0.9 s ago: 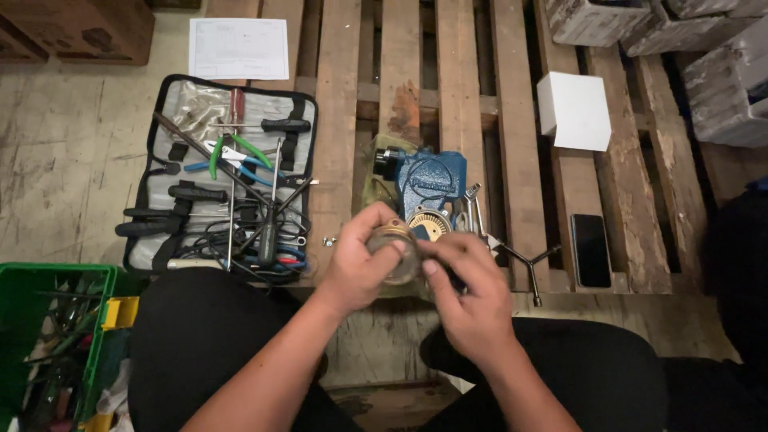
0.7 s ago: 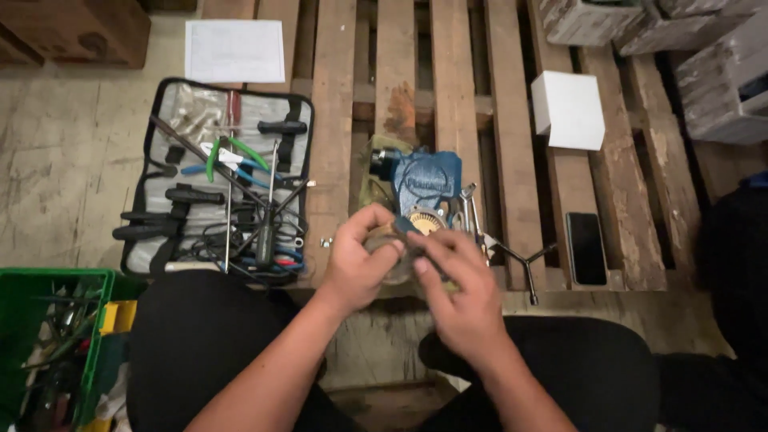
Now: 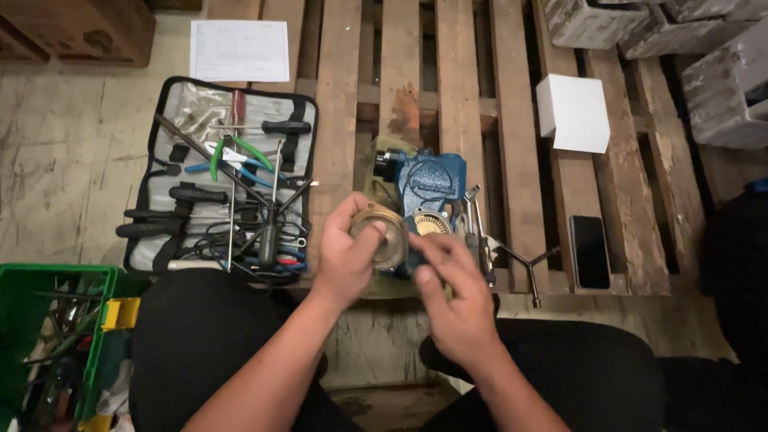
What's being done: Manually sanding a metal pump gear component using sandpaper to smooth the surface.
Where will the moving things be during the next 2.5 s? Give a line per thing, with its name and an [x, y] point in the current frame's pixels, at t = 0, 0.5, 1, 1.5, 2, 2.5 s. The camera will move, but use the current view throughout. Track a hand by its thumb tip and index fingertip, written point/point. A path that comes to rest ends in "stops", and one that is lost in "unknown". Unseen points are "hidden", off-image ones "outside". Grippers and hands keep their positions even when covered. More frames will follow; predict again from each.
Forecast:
round brass pump cover: [379, 236] [391, 244] [397, 253] [392, 251] [383, 241] [377, 231]
left hand: [382, 222]/[375, 230] [397, 238]/[397, 234] [406, 246]/[403, 239] [402, 238]/[395, 238] [388, 225]/[381, 229] [375, 213]/[373, 214]
right hand: [422, 268]/[412, 234] [423, 256]/[405, 226] [428, 265]/[409, 235] [426, 265]/[408, 229] [421, 285]/[417, 241] [406, 283]/[409, 237]

